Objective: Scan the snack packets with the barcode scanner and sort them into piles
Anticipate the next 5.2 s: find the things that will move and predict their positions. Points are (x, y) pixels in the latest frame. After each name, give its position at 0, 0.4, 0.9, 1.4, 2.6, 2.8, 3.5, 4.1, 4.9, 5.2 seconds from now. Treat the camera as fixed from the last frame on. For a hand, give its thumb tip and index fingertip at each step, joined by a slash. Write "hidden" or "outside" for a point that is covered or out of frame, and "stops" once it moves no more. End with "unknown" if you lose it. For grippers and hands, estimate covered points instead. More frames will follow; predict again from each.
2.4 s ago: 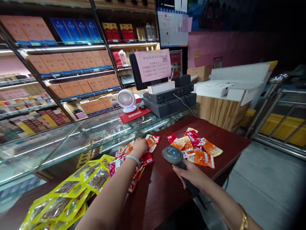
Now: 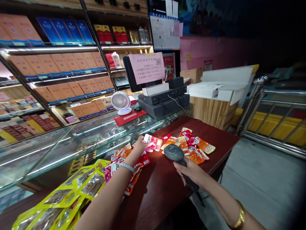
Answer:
gray barcode scanner: (180, 161) (179, 165) (180, 168) (179, 167) (175, 185) (179, 184) (177, 183) (170, 188) (173, 184) (179, 179)
red snack packet: (153, 142) (169, 138) (169, 138) hidden hidden hidden hidden hidden hidden hidden
magenta snack packet: hidden hidden (152, 144) (160, 147) (183, 145) stops
red snack packet: hidden hidden hidden hidden (152, 152) (157, 150) (174, 144) stops
orange snack packet: hidden hidden hidden hidden hidden hidden hidden (135, 178) (155, 166) (174, 149)
left hand: (151, 144)/(145, 141) (158, 141)/(157, 137) (150, 148)/(147, 140) (162, 147)/(157, 142) (150, 149)/(148, 151) unknown
right hand: (173, 163)/(177, 166) (173, 167)/(176, 169) (174, 170)/(176, 170) (173, 170)/(175, 171) (168, 192)/(170, 192) (172, 190)/(175, 190) (171, 190)/(173, 190) (163, 197)/(167, 195) (167, 191)/(169, 190) (171, 183)/(173, 183)

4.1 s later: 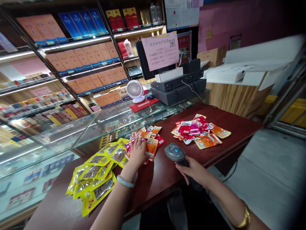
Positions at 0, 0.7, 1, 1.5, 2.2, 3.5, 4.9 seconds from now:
gray barcode scanner: (180, 160) (184, 158) (189, 154) (187, 154) (187, 147) (188, 152) (178, 156)
orange snack packet: (151, 148) (168, 139) (186, 126) (181, 146) stops
orange snack packet: hidden hidden (156, 130) (156, 130) (168, 133) (192, 137) (192, 137)
red snack packet: hidden hidden hidden (158, 141) hidden (160, 141) (170, 136)
left hand: (150, 155)/(147, 144) (166, 147)/(162, 138) (178, 133)/(175, 126) (157, 132)/(152, 130) (166, 136)/(163, 130) (155, 144)/(159, 137) (147, 142)/(147, 141)
right hand: (174, 165)/(177, 166) (177, 161)/(179, 162) (182, 156)/(183, 158) (181, 157)/(182, 158) (181, 147)/(183, 151) (183, 155)/(184, 156) (172, 159)/(176, 161)

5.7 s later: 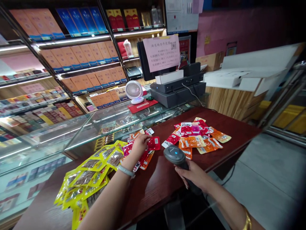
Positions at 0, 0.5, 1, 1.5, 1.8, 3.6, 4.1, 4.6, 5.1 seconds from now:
gray barcode scanner: (180, 163) (184, 161) (179, 168) (172, 173) (175, 174) (167, 180) (177, 177) (184, 181) (182, 171)
red snack packet: (153, 144) (173, 139) (169, 140) (169, 140) (169, 140) hidden hidden hidden hidden
red snack packet: hidden (137, 156) (139, 156) (146, 157) (152, 157) hidden hidden hidden hidden
red snack packet: hidden hidden hidden hidden hidden (149, 154) (156, 153) (164, 148) (171, 144)
left hand: (149, 139)/(152, 138) (166, 138)/(168, 133) (140, 160)/(131, 156) (144, 163)/(140, 159) (151, 162)/(147, 158) (143, 147)/(143, 148) (152, 150)/(149, 149) unknown
right hand: (173, 167)/(175, 167) (177, 165)/(180, 166) (173, 173)/(176, 172) (166, 181)/(169, 178) (168, 182)/(170, 180) (161, 190)/(164, 189) (171, 185)/(175, 185) (178, 190)/(182, 189) (177, 179)/(181, 181)

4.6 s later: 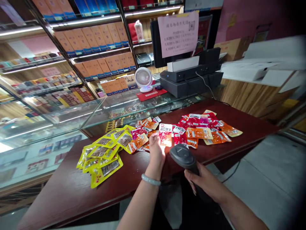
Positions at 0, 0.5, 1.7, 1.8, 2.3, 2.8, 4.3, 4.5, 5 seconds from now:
gray barcode scanner: (188, 164) (188, 157) (181, 138) (182, 137) (180, 137) (180, 131) (183, 137) (184, 139) (187, 141)
red snack packet: (171, 134) (179, 131) hidden hidden hidden hidden hidden hidden hidden
orange snack packet: hidden (156, 135) (170, 121) (179, 122) (179, 122) hidden hidden hidden hidden
orange snack packet: hidden hidden hidden hidden (157, 125) (164, 124) hidden hidden hidden
red snack packet: hidden hidden hidden hidden hidden hidden hidden (167, 122) (180, 119)
right hand: (183, 170)/(186, 171) (182, 162)/(185, 165) (176, 140)/(178, 143) (177, 139)/(179, 142) (175, 138)/(177, 141) (174, 132)/(176, 135) (179, 140)/(181, 143) (180, 141)/(180, 144) (182, 143)/(186, 148)

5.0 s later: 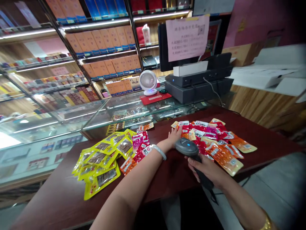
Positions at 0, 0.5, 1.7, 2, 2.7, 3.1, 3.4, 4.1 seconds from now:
gray barcode scanner: (192, 155) (189, 161) (181, 184) (177, 178) (185, 178) (185, 173) (184, 173) (160, 193)
orange snack packet: (157, 158) (159, 158) (156, 158) (156, 158) (158, 159) (161, 157) (166, 141) (169, 146)
red snack packet: hidden hidden (142, 143) (153, 143) (180, 142) stops
orange snack packet: (128, 165) (128, 165) (128, 165) (128, 165) (128, 165) (128, 165) (128, 165) (128, 187)
left hand: (185, 142)/(180, 127) (162, 163)/(159, 146) (141, 145)/(138, 144) unknown
right hand: (186, 158)/(190, 163) (191, 171)/(185, 171) (175, 196)/(180, 195) (170, 189)/(173, 184) (178, 186)/(182, 186) (177, 180)/(180, 180) (178, 180)/(182, 182) (153, 213)/(153, 196)

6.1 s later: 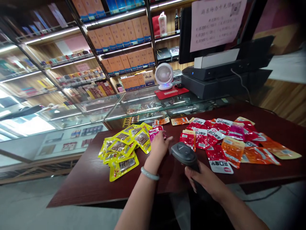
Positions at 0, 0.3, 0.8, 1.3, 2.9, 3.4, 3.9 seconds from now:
gray barcode scanner: (188, 161) (187, 159) (183, 154) (176, 156) (179, 131) (178, 133) (179, 131)
red snack packet: hidden hidden hidden hidden (155, 130) (157, 124) (161, 121)
left hand: (169, 138)/(164, 134) (158, 140)/(150, 139) (156, 139)/(153, 141) (153, 132)/(154, 139) (152, 131)/(150, 129) (154, 125)/(152, 125) (160, 123)/(158, 122)
right hand: (183, 167)/(184, 169) (181, 166)/(183, 168) (178, 158)/(181, 160) (169, 163)/(175, 162) (175, 132)/(178, 136) (174, 135)/(176, 138) (176, 135)/(179, 138)

